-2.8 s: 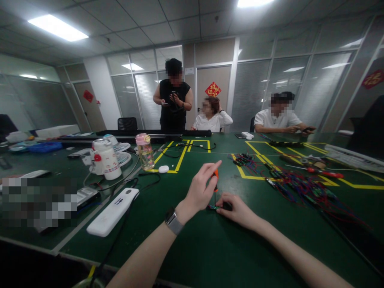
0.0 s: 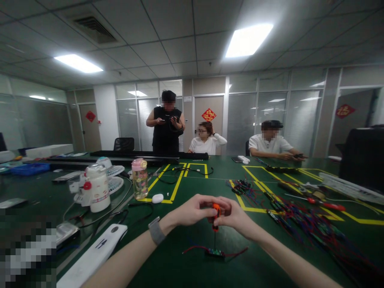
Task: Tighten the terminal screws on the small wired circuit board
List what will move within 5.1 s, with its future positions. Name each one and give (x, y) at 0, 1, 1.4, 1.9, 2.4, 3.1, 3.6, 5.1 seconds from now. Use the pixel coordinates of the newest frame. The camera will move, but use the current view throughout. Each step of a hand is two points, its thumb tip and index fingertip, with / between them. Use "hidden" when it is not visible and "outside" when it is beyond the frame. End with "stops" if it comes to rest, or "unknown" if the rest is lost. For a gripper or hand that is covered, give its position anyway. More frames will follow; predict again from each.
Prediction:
left hand: (221, 213)/(231, 208) (218, 210)/(229, 207) (222, 211)/(226, 208) (222, 218)/(219, 210) (218, 213)/(228, 210) (214, 206)/(225, 203) (216, 206)/(226, 204) (216, 205)/(220, 208)
right hand: (212, 225)/(211, 208) (215, 227)/(211, 219) (219, 224)/(213, 214) (215, 231)/(212, 215) (215, 227)/(212, 217) (212, 222)/(213, 218) (213, 220)/(208, 212) (208, 228)/(209, 218)

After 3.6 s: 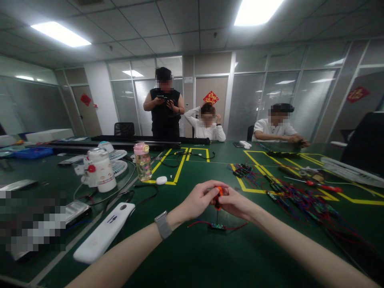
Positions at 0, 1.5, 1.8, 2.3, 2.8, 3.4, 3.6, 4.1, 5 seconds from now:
orange and black screwdriver: (218, 200) (216, 202) (216, 201) (218, 198) (218, 203) (215, 201) (213, 201) (214, 198) (210, 200)
left hand: (220, 189)/(230, 188) (220, 188)/(224, 191) (222, 190)/(226, 190) (224, 195)/(227, 185) (223, 199)/(227, 188) (216, 190)/(222, 184) (216, 190)/(217, 184) (215, 190)/(218, 180) (214, 190)/(215, 185)
right hand: (216, 202)/(212, 194) (212, 209)/(212, 200) (214, 206)/(211, 201) (216, 206)/(212, 203) (222, 231)/(219, 226) (221, 230)/(220, 230) (221, 229)/(221, 231) (220, 229)/(220, 230) (218, 229)/(216, 228)

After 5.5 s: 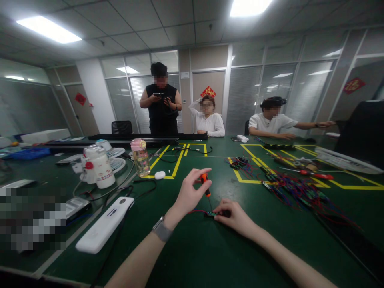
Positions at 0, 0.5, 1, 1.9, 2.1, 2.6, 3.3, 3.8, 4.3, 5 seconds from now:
left hand: (210, 181)/(211, 171) (214, 185)/(219, 174) (211, 182)/(214, 174) (211, 183)/(215, 171) (211, 182)/(212, 173) (214, 185)/(218, 174) (215, 184)/(219, 175) (212, 181)/(217, 172) (214, 184)/(217, 177) (212, 182)/(215, 173)

